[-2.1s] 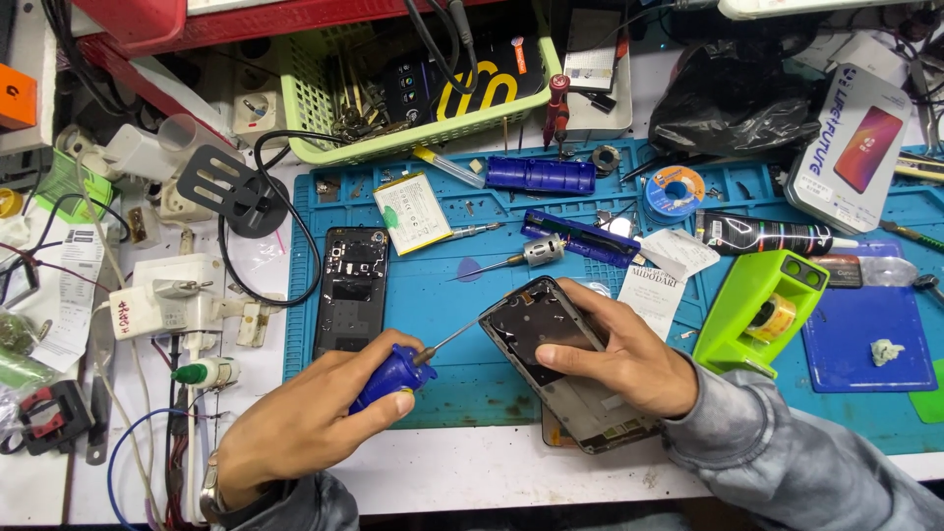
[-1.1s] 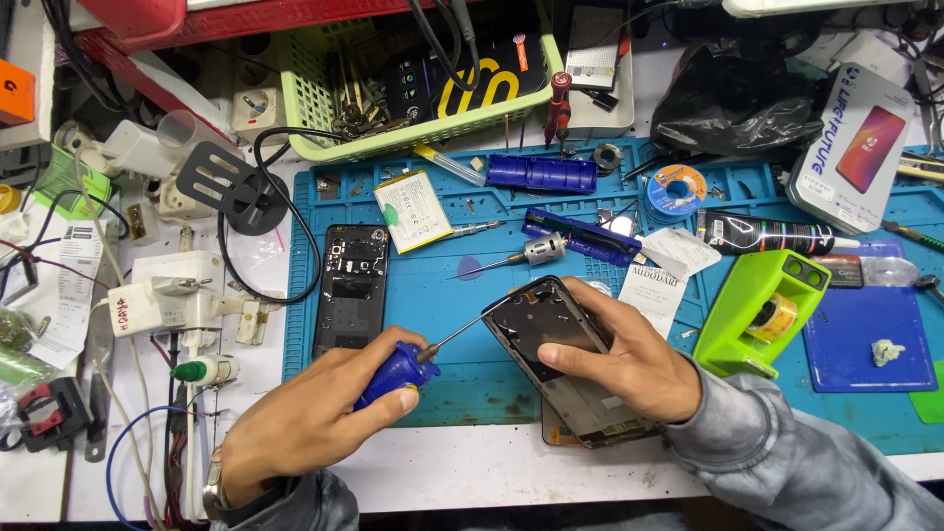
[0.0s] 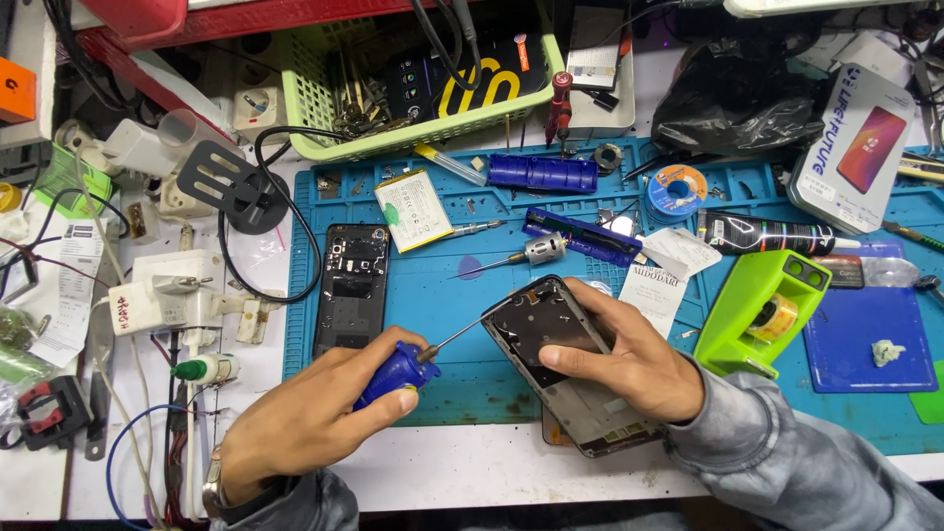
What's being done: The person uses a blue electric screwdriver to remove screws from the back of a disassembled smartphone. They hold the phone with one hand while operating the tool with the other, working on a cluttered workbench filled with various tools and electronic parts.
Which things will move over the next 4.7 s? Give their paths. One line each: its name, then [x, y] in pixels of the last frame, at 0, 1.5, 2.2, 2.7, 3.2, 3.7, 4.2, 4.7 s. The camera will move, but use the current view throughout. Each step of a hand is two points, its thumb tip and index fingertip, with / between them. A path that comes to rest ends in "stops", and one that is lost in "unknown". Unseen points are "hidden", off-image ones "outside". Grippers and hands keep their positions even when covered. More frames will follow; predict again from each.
right hand: [542, 351]/[524, 309] [540, 352]/[522, 313] [544, 351]/[528, 307] [547, 343]/[530, 303] [548, 347]/[529, 308] [548, 348]/[529, 306] [549, 343]/[530, 292] [550, 337]/[546, 293]

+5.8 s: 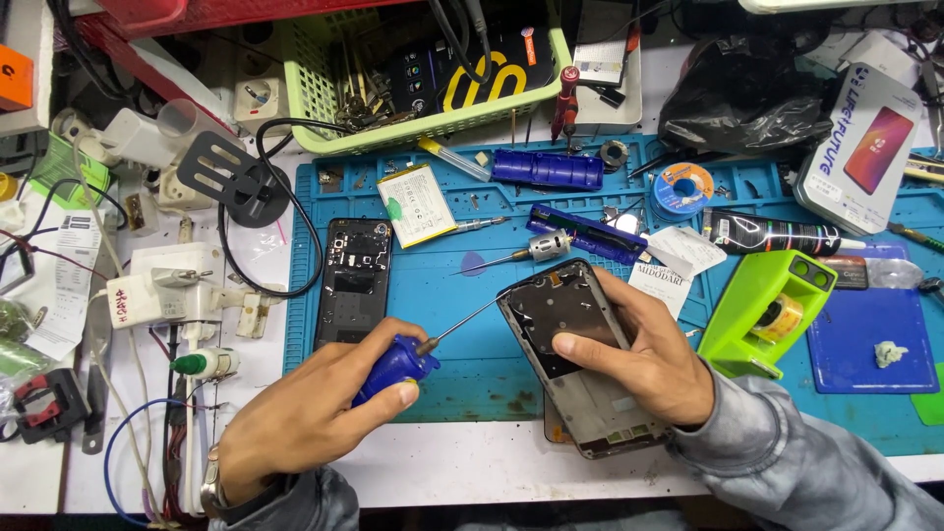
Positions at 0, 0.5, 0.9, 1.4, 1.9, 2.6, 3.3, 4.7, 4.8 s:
blue electric screwdriver: [395, 366] [393, 367] [392, 375] [393, 379] [398, 384] [403, 382] [413, 376] stops
disassembled smartphone frame: [580, 358] [580, 365] [576, 377] [571, 401] [571, 396] [569, 395] [567, 386] stops
left hand: [416, 385]/[425, 351] [415, 386]/[425, 351] [417, 392]/[429, 360] [414, 397]/[429, 366] [420, 405]/[434, 375] [423, 401]/[436, 370] [435, 393]/[443, 362] stops
right hand: [557, 342]/[545, 292] [554, 347]/[536, 305] [544, 362]/[527, 329] [535, 395]/[510, 362] [535, 387]/[517, 356] [535, 384]/[512, 347] [532, 370]/[513, 332] [531, 369]/[520, 340] [531, 367]/[518, 340]

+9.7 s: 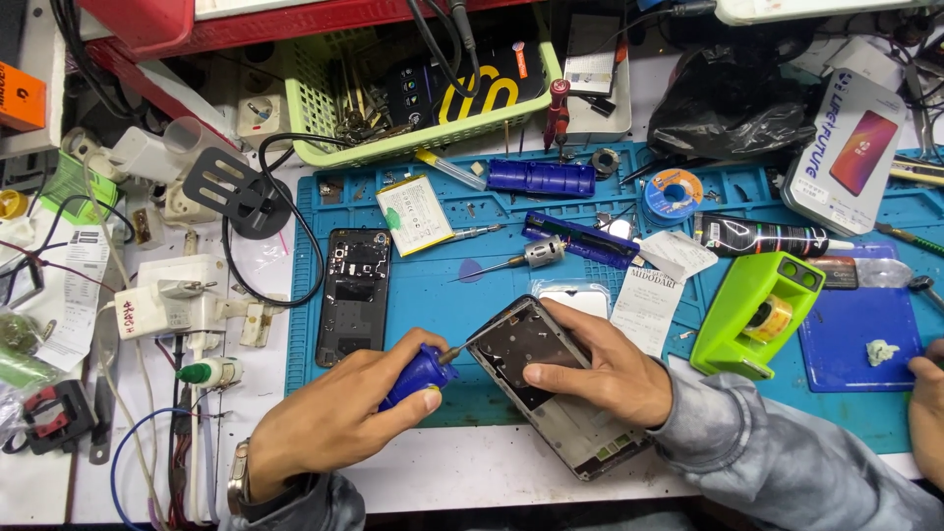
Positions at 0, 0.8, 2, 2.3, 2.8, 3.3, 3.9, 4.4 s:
blue electric screwdriver: [417, 376] [417, 374] [417, 376] [416, 377] [416, 379] [393, 327] [426, 331] [378, 411]
left hand: [439, 390]/[445, 360] [440, 389]/[447, 362] [439, 392]/[445, 365] [439, 394]/[448, 366] [438, 394]/[447, 370] [418, 344]/[414, 303] [445, 339]/[416, 312] [509, 340]/[494, 328]
right hand: [524, 369]/[508, 335] [525, 365]/[511, 331] [528, 362]/[515, 330] [530, 361]/[515, 324] [529, 360]/[514, 323] [529, 357]/[518, 318] [528, 359]/[514, 324] [515, 372]/[507, 346]

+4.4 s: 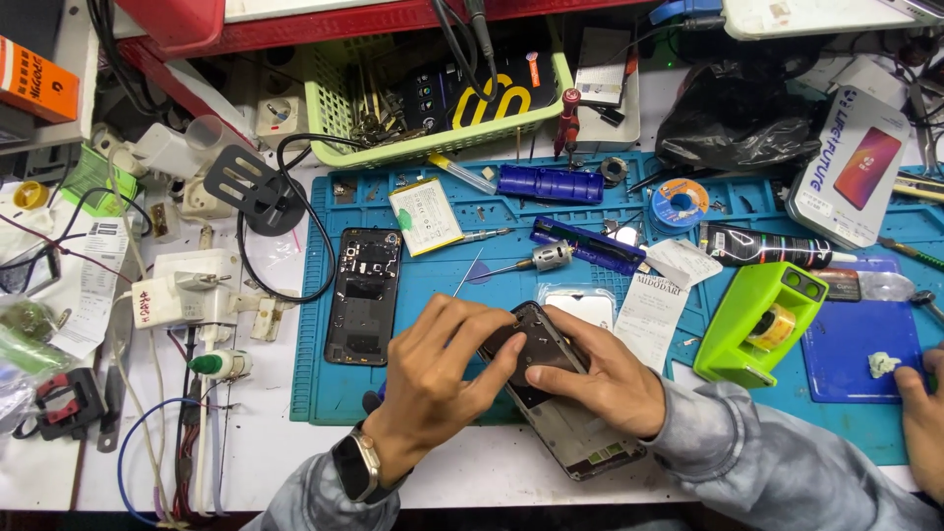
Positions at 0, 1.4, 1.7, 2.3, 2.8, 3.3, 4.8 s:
blue electric screwdriver: [375, 398] [375, 398] [375, 398] [375, 398] [375, 398] [375, 398] [428, 364]
disassembled smartphone frame: [561, 389] [575, 394] [567, 398] [571, 417] [573, 416] [564, 431] [573, 393]
left hand: [520, 336]/[505, 324] [529, 318]/[521, 319] [497, 306]/[497, 311] [389, 255]/[377, 287] [390, 261]/[376, 301] [433, 301]/[416, 311] [443, 384]/[441, 342]
right hand: [523, 369]/[515, 344] [534, 369]/[522, 333] [532, 380]/[520, 343] [546, 401]/[518, 355] [548, 402]/[517, 364] [556, 435]/[519, 378] [542, 367]/[522, 338]

